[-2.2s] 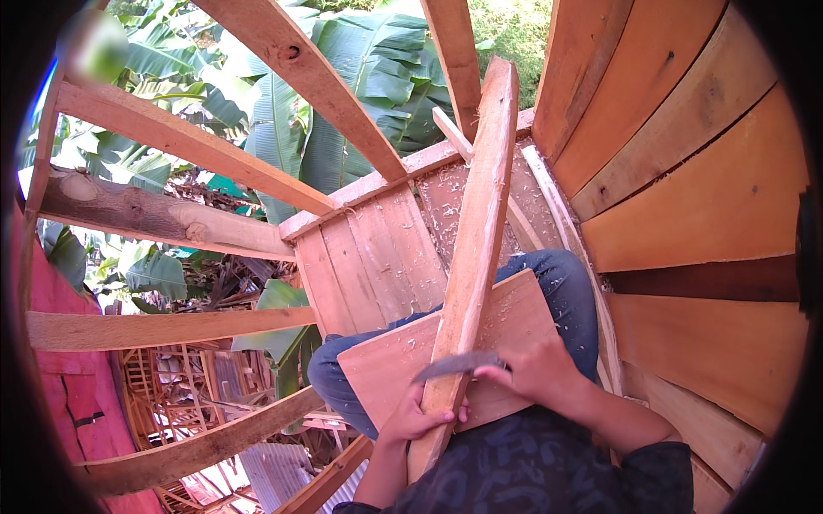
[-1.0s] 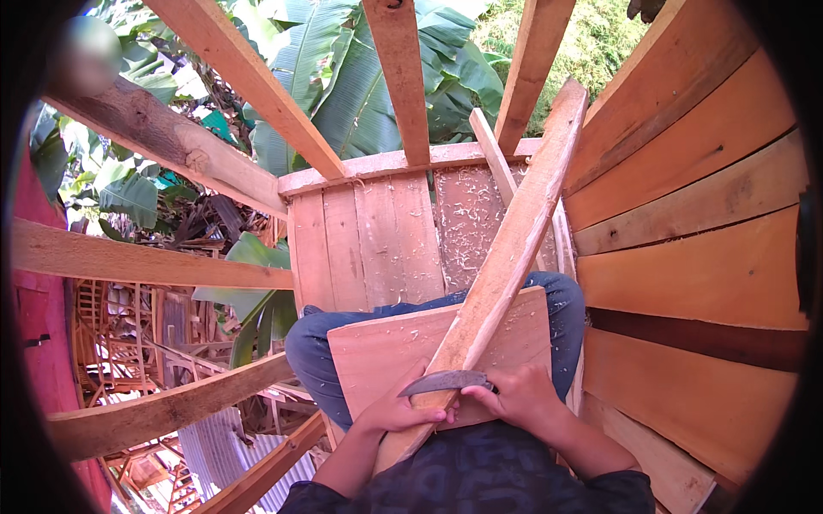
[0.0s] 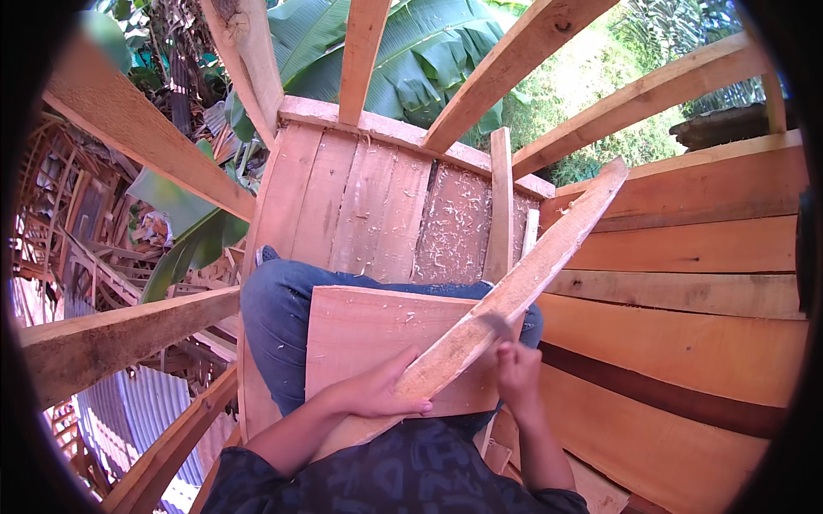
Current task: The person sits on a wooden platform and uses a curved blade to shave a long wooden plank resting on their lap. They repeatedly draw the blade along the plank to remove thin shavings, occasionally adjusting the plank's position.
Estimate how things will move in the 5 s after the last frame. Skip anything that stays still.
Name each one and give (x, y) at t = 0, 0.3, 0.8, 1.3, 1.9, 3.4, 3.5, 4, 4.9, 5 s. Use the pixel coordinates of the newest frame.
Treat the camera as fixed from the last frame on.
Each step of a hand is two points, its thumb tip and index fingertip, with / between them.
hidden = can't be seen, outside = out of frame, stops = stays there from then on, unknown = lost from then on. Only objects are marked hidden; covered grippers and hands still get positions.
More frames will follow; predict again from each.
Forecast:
long wooden plank: (499, 308) (502, 311) (509, 311) (507, 303) (504, 293) (481, 299) (481, 299) (480, 305) (489, 308) (488, 308)
curved knife: (500, 329) (506, 335) (459, 375) (532, 321) (504, 330) (468, 345) (470, 345) (476, 344) (449, 366) (486, 338)
left hand: (431, 410)/(434, 370) (431, 415)/(432, 371) (428, 422)/(435, 371) (418, 417)/(430, 361) (417, 417)/(423, 360) (416, 404)/(411, 364) stops
right hand: (489, 351)/(498, 364) (492, 360)/(497, 371) (486, 372)/(490, 384) (521, 338)/(509, 355) (498, 349)/(494, 361) (470, 357)/(498, 363) (470, 356)/(498, 363) (480, 352)/(507, 360) (457, 379)/(473, 383) (477, 358)/(483, 369)

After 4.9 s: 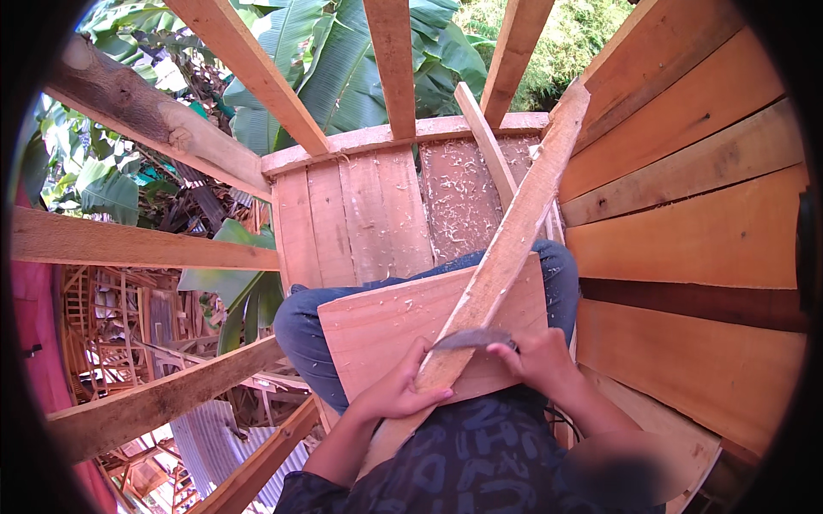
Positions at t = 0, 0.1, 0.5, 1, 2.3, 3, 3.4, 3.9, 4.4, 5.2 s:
long wooden plank: (500, 266) (500, 267) (515, 270) (516, 276) (509, 269) (505, 266) (501, 254) stops
curved knife: (482, 338) (512, 297) (479, 345) (517, 323) (522, 299) (494, 331) (514, 295) (511, 299) (509, 298) (481, 331)
right hand: (490, 349)/(516, 347) (506, 322)/(523, 330) (487, 356)/(508, 355) (515, 345)/(535, 350) (522, 310)/(540, 326) (508, 326)/(527, 340) (513, 325)/(522, 349) (509, 339)/(512, 351) (508, 335)/(517, 353) (491, 363)/(510, 381)

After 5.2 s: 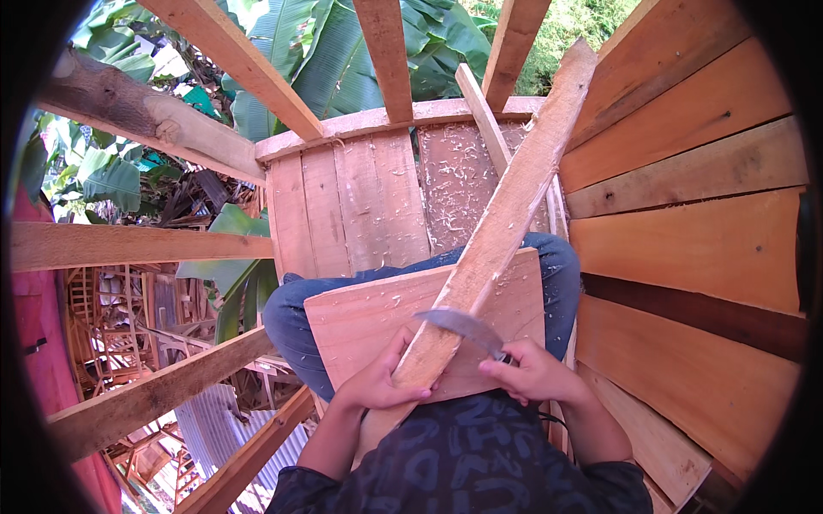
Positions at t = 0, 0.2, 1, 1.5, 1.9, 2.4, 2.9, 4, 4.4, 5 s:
curved knife: (472, 329) (502, 296) (467, 345) (504, 292) (512, 281) (506, 282) (508, 280) (514, 284) (499, 294) (514, 269)
right hand: (481, 363)/(501, 383) (492, 347)/(504, 369) (479, 380)/(500, 396) (487, 351)/(506, 375) (501, 328)/(511, 354) (499, 322)/(509, 348) (500, 317)/(510, 331) (507, 327)/(519, 350) (493, 332)/(505, 344) (503, 315)/(514, 337)

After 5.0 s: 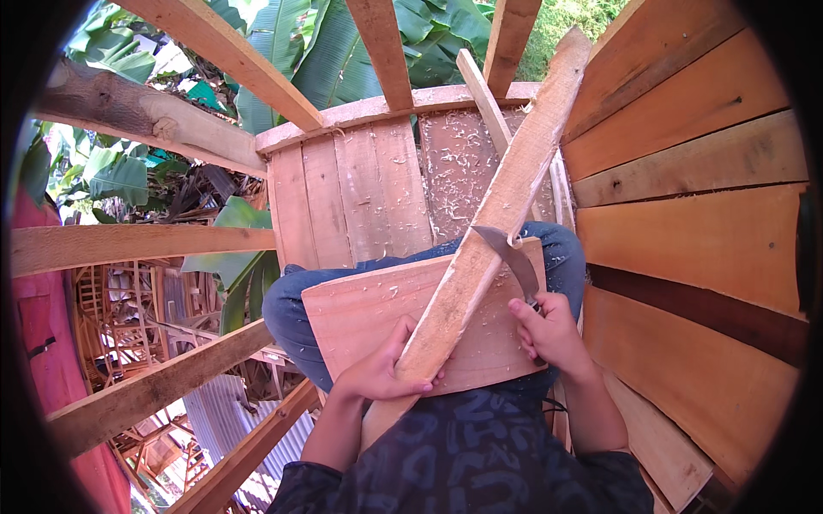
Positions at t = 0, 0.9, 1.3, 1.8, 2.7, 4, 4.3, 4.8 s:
long wooden plank: (494, 229) (500, 230) (504, 237) (503, 244) (501, 241) (501, 253) (499, 251) (500, 244)
curved knife: (518, 261) (532, 253) (453, 334) (502, 293) (518, 273) (524, 275) (533, 269) (485, 313)
right hand: (505, 308)/(517, 332) (522, 298)/(527, 323) (464, 374)/(485, 392) (498, 339)/(514, 361) (508, 329)/(525, 351) (519, 319)/(525, 336) (522, 324)/(528, 339) (507, 331)/(518, 339)

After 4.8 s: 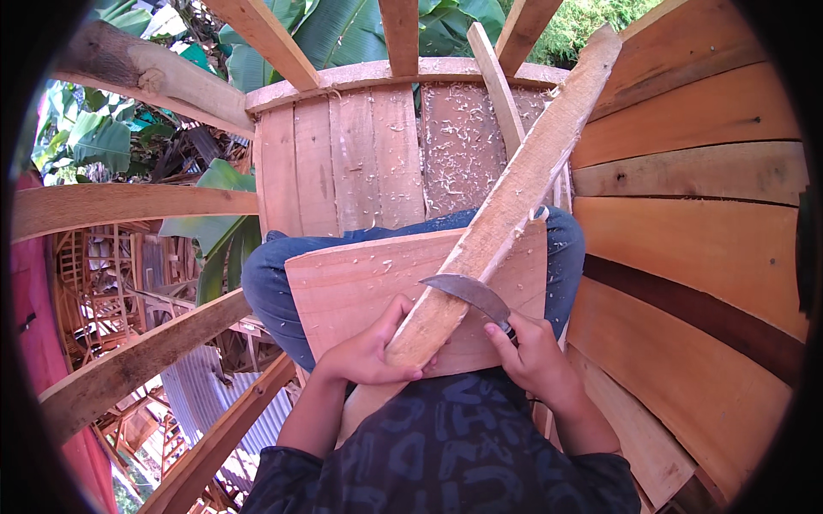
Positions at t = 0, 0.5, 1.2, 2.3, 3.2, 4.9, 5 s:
curved knife: (480, 294) (489, 282) (508, 266) (475, 295) (534, 238) (483, 293) (535, 226)
left hand: (426, 374)/(419, 328) (426, 374)/(421, 328) (426, 375)/(423, 329) (424, 377)/(432, 311) (434, 369)/(425, 324) stops
right hand: (503, 315)/(512, 324) (493, 311)/(506, 320) (496, 302)/(521, 311) (492, 306)/(518, 313) (526, 269)/(546, 286) (512, 281)/(527, 288) (519, 265)/(538, 278)

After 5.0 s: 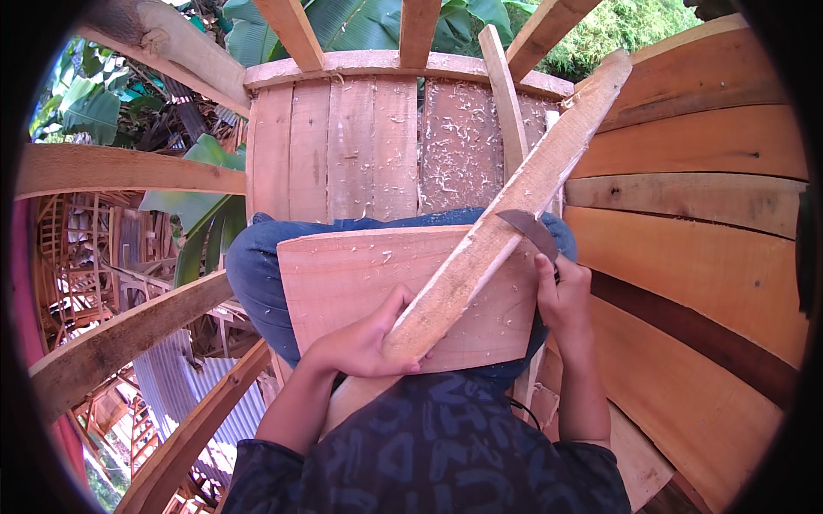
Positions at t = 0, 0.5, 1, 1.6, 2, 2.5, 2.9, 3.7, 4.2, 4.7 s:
long wooden plank: (507, 225) (507, 224) (516, 218) (517, 200) (513, 191) (519, 177) (520, 184) (522, 204) (521, 213) (514, 213)
curved knife: (535, 231) (525, 241) (505, 269) (597, 245) (600, 245) (606, 241) (574, 254) (465, 326) (536, 271) (485, 306)
left hand: (422, 368)/(419, 322) (419, 369)/(416, 323) (417, 372)/(415, 324) (415, 378)/(427, 306) (409, 377)/(428, 295) (394, 377)/(424, 325) (404, 372)/(421, 321) (418, 374)/(429, 316) (426, 372)/(431, 311) (430, 368)/(430, 304)
right hand: (517, 268)/(532, 282) (508, 282)/(524, 294) (532, 268)/(543, 287) (584, 255)/(567, 289) (583, 251)/(570, 284) (600, 254)/(573, 282) (561, 277)/(554, 300) (471, 341)/(508, 344) (531, 288)/(559, 306) (478, 324)/(525, 328)

